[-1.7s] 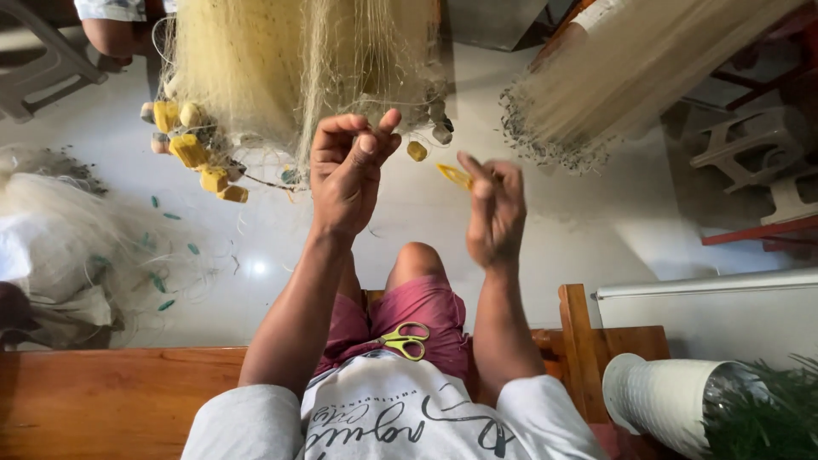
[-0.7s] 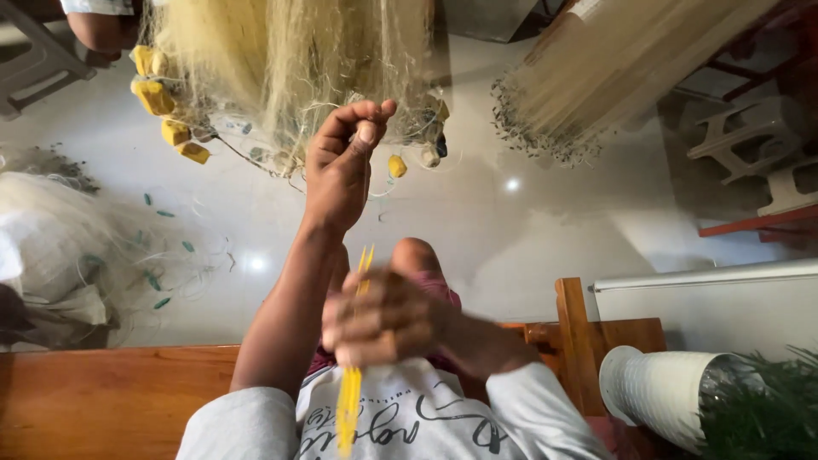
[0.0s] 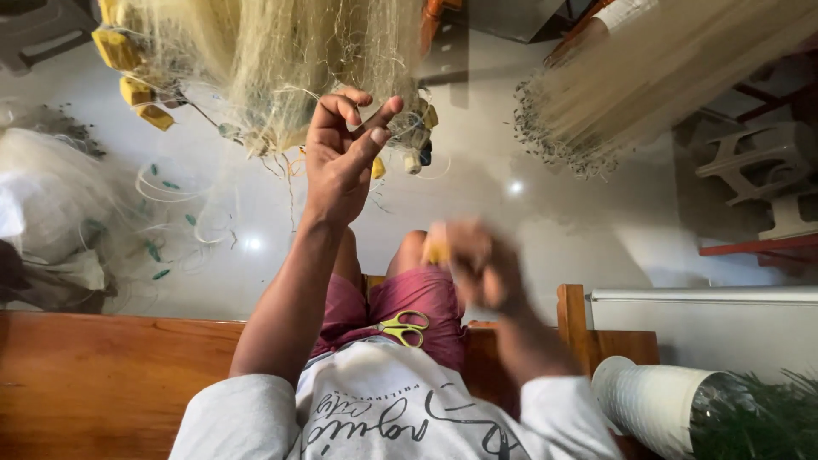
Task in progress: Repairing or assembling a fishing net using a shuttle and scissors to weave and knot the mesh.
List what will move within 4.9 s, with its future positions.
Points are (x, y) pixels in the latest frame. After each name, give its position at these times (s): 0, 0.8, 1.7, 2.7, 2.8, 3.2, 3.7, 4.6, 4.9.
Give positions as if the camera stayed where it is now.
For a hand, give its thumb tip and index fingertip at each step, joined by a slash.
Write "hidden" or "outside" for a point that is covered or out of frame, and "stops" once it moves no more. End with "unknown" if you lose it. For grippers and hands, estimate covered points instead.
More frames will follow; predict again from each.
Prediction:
yellow netting shuttle: (441, 247) (415, 198) (452, 181) (513, 178) (508, 175) (461, 211) (450, 99) (443, 101) (678, 105)
pale fishing net with yellow floats: (271, 66) (271, 69) (352, 66) (314, 77) (308, 77) (288, 71) (290, 62) (325, 44) (332, 52)
left hand: (381, 130)/(351, 122) (352, 129)/(357, 126) (370, 107)/(378, 110) (344, 123)/(346, 125) (341, 125)/(343, 124) (331, 138)/(323, 133) (323, 93)/(319, 116) (386, 65)/(377, 92) (367, 66)/(372, 82)
right hand: (445, 250)/(427, 249) (408, 209)/(394, 188) (435, 193)/(423, 190) (497, 173)/(476, 173) (495, 167)/(477, 170) (428, 213)/(416, 208) (420, 111)/(422, 86) (440, 92)/(430, 64) (660, 133)/(636, 118)

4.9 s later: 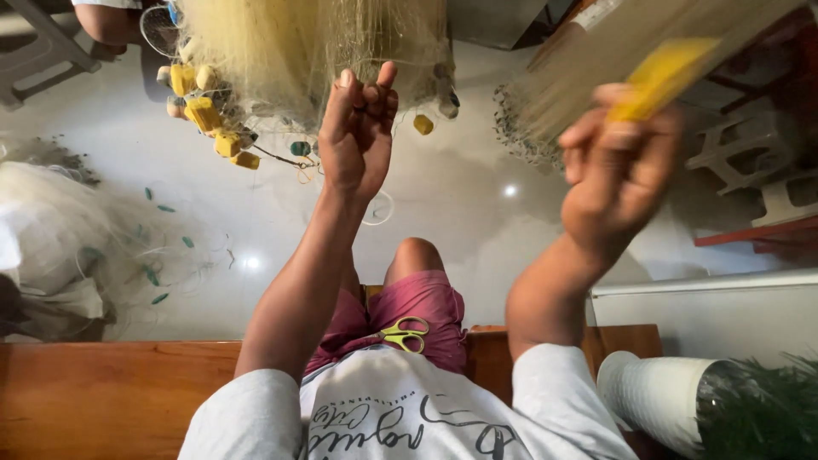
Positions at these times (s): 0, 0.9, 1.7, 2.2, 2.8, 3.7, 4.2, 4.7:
yellow netting shuttle: (639, 100) (407, 191) (469, 103) (432, 152) (481, 200) (426, 251) (443, 270) (421, 156)
pale fishing net with yellow floats: (313, 69) (288, 76) (260, 67) (274, 67) (293, 77) (290, 100) (286, 94) (280, 88)
left hand: (348, 80)/(353, 96) (273, 140)/(281, 141) (351, 133)/(355, 138) (357, 128)/(351, 126) (365, 139)/(348, 144) (331, 179)/(335, 172) (344, 188)/(339, 184) (340, 146)/(334, 161)
right hand: (624, 127)/(603, 114) (417, 192)/(396, 193) (436, 102)/(446, 62) (433, 175)/(427, 170) (474, 200)/(470, 181) (404, 250)/(397, 242) (410, 261)/(405, 257) (428, 156)/(423, 140)

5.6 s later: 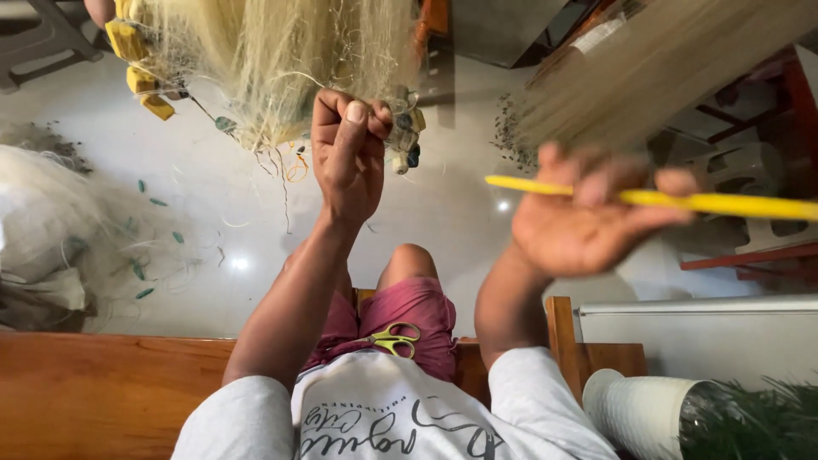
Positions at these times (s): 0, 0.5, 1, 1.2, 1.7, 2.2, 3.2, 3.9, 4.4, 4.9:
yellow netting shuttle: (645, 197) (459, 287) (430, 201) (389, 158) (385, 95) (415, 232) (408, 143) (464, 131) (413, 191) (402, 222)
pale fishing net with yellow floats: (275, 68) (271, 70) (271, 75) (272, 72) (268, 75) (287, 75) (313, 74) (295, 73) (284, 80) (273, 85)
left hand: (358, 112)/(352, 124) (388, 118)/(353, 126) (317, 122)/(322, 122) (280, 135)/(289, 134) (351, 141)/(354, 145) (401, 139)/(386, 127) (371, 131)/(359, 126) (346, 135)/(331, 133) (335, 146)/(331, 138) (321, 156)/(324, 150)
right hand: (674, 223)/(667, 186) (469, 295)/(450, 299) (437, 204)/(420, 195) (397, 171)/(394, 158) (398, 109)/(414, 74) (420, 232)/(419, 223) (417, 148)/(415, 114) (437, 136)/(447, 108) (392, 188)/(383, 179) (382, 217)/(372, 212)

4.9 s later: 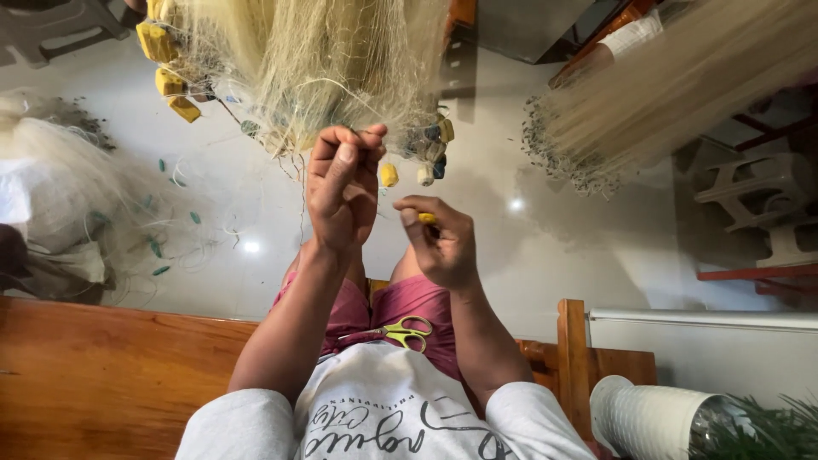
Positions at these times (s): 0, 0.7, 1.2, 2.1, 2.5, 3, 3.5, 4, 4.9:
yellow netting shuttle: (426, 217) (430, 197) (424, 85) (573, 215) (484, 189) (455, 179) (463, 150) (450, 90) (459, 122)
pale fishing net with yellow floats: (304, 72) (299, 61) (323, 50) (350, 50) (349, 56) (321, 47) (309, 43) (317, 42) (326, 58)
left hand: (348, 146)/(351, 140) (387, 140)/(355, 136) (375, 88)/(359, 96) (422, 84)/(390, 91) (409, 94)/(384, 87) (313, 108)/(308, 102) (380, 83)/(328, 98) (404, 95)/(364, 107) (385, 93)/(364, 117)
right hand: (406, 210)/(396, 205) (431, 208)/(427, 209) (418, 74)/(425, 69) (581, 223)/(549, 213) (496, 187)/(482, 181) (474, 170)/(454, 166) (484, 132)/(461, 130) (432, 63)/(428, 66) (448, 99)/(443, 107)

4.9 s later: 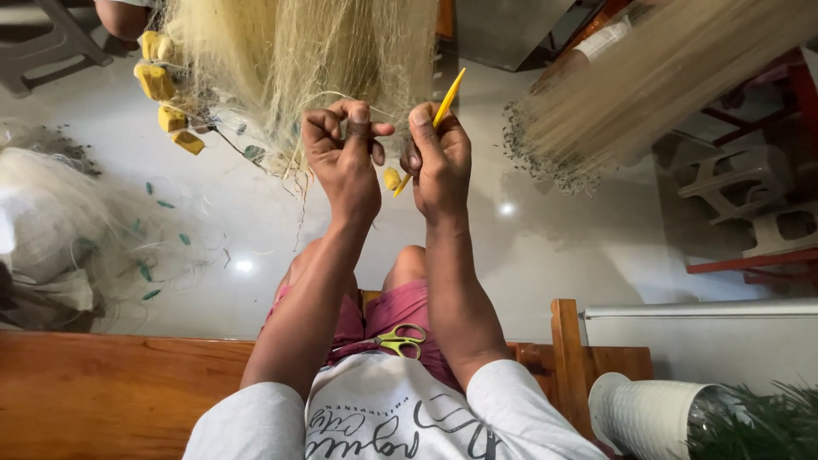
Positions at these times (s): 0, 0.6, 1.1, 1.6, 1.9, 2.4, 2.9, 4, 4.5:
yellow netting shuttle: (429, 132) (435, 132) (431, 137) (443, 230) (431, 210) (393, 122) (464, 141) (422, 158) (416, 172)
pale fishing net with yellow floats: (297, 77) (296, 85) (295, 82) (310, 74) (317, 73) (293, 75) (269, 70) (317, 75) (325, 77)
left hand: (356, 107)/(338, 130) (366, 132)/(350, 153) (365, 133)/(347, 146) (335, 135)/(318, 138) (328, 129)/(306, 134) (352, 135)/(329, 144) (396, 140)/(375, 149) (388, 149)/(359, 141) (390, 142)/(370, 135)
right hand: (417, 110)/(414, 118) (425, 111)/(419, 119) (416, 119)/(413, 125) (445, 226)/(426, 236) (434, 217)/(424, 208) (394, 121)/(390, 108) (458, 143)/(455, 134) (431, 157)/(422, 157) (416, 177)/(416, 163)

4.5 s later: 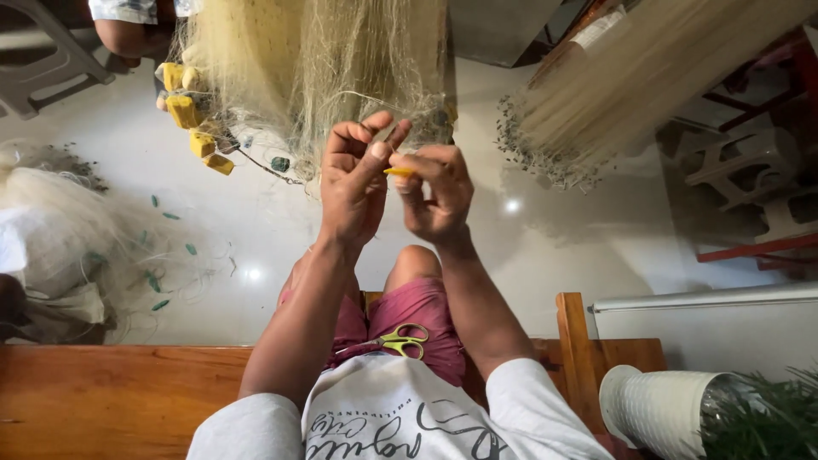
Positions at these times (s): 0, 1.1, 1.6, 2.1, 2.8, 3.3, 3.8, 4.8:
yellow netting shuttle: (406, 171) (436, 270) (452, 288) (544, 275) (503, 303) (449, 133) (378, 112) (496, 227)
pale fishing net with yellow floats: (313, 82) (271, 102) (262, 105) (278, 104) (286, 100) (278, 102) (275, 94) (289, 100)
left hand: (380, 143)/(361, 137) (341, 154)/(323, 152) (343, 160)/(331, 154) (337, 157)/(327, 151) (346, 154)/(326, 151) (311, 128)/(315, 145) (332, 121)/(334, 130) (363, 108)/(343, 121)
right hand: (407, 176)/(406, 162) (423, 272)/(414, 263) (432, 291)/(420, 284) (519, 277)/(503, 271) (462, 314)/(457, 311) (457, 135)/(444, 103) (379, 125)/(383, 83) (503, 232)/(491, 213)

